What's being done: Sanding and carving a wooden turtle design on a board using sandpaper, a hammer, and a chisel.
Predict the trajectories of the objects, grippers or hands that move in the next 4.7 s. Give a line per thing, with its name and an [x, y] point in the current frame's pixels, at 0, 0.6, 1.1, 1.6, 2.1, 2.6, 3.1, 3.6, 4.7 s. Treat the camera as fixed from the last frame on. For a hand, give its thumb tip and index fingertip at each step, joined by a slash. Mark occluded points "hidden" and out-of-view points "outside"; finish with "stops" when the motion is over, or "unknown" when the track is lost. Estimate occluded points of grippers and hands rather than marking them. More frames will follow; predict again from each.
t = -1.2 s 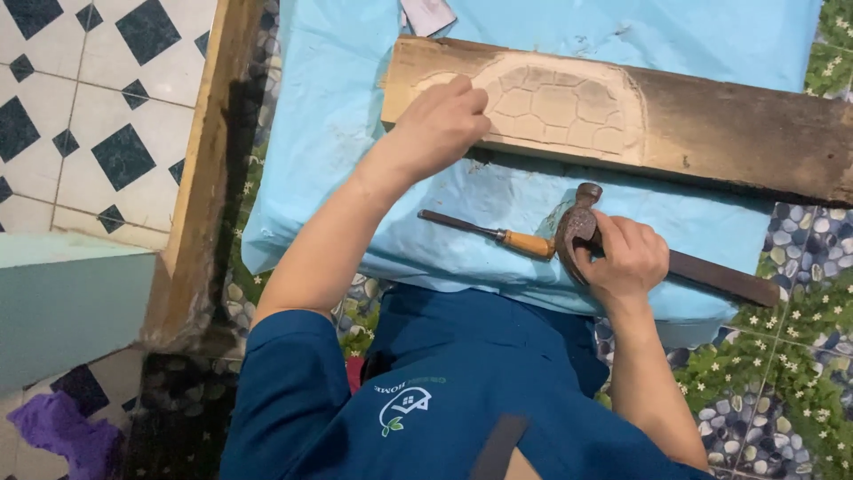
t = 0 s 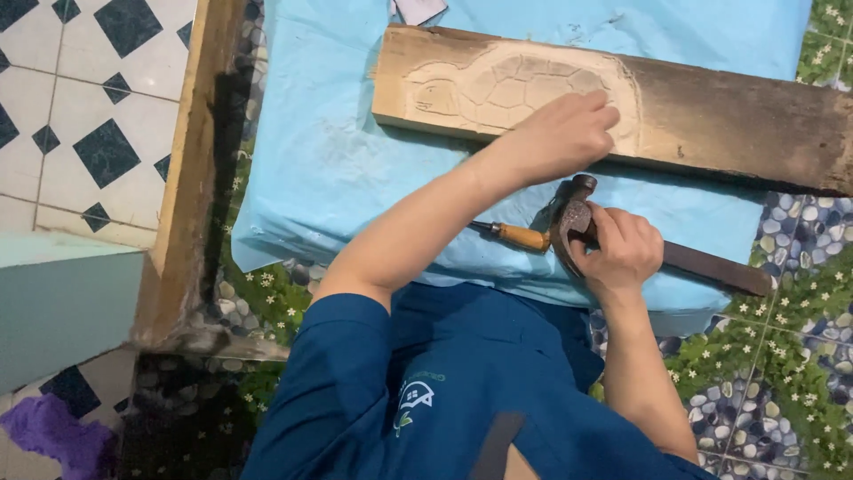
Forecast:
left hand: [580, 143]/[573, 148] [473, 133]/[476, 126] [486, 82]/[492, 90] [472, 75]/[487, 81] [465, 78]/[464, 85] [470, 61]/[468, 70] [451, 60]/[455, 67] [412, 81]/[428, 86] [582, 75]/[602, 96]

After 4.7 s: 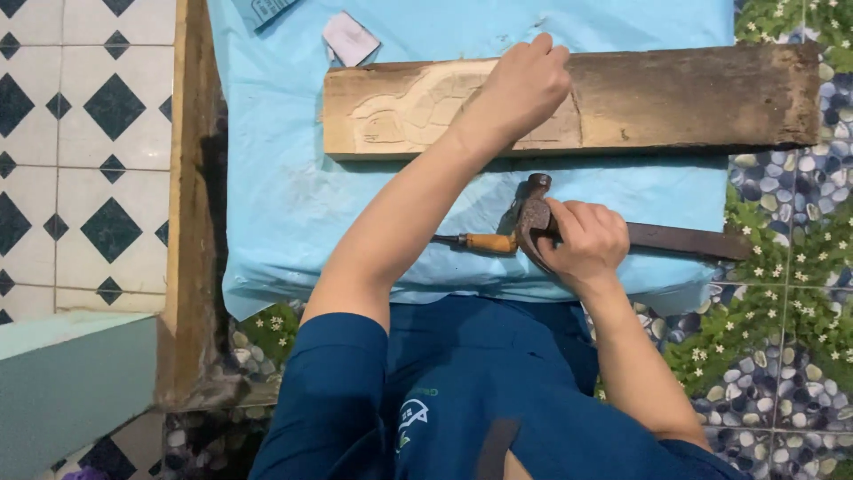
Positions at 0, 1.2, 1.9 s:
small blue-green piece of sandpaper: hidden [357, 185] [407, 187]
left hand: [518, 80]/[538, 97] [375, 207]/[370, 187] [419, 204]/[410, 201]

